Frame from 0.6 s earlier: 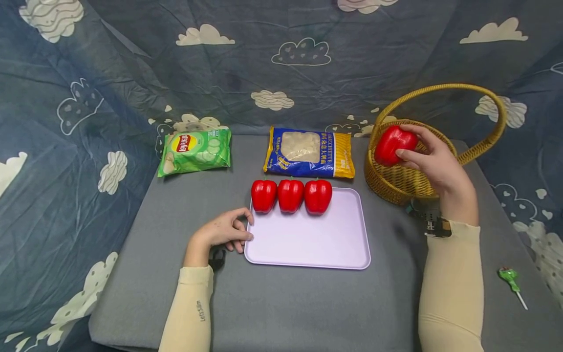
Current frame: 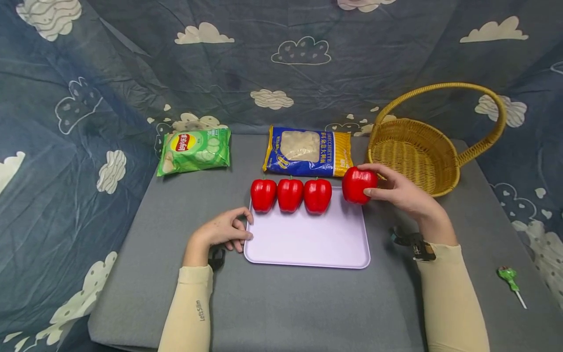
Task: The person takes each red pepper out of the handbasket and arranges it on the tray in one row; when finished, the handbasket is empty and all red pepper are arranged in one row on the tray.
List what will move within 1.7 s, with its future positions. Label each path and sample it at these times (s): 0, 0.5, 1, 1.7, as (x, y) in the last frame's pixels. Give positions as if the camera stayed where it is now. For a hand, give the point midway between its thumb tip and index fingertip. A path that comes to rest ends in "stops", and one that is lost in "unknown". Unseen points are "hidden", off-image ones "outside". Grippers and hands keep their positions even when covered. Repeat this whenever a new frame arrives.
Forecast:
red bell pepper: (359, 185) (350, 195) (347, 197) (347, 198)
right hand: (368, 179) (358, 190) (353, 193) (353, 194)

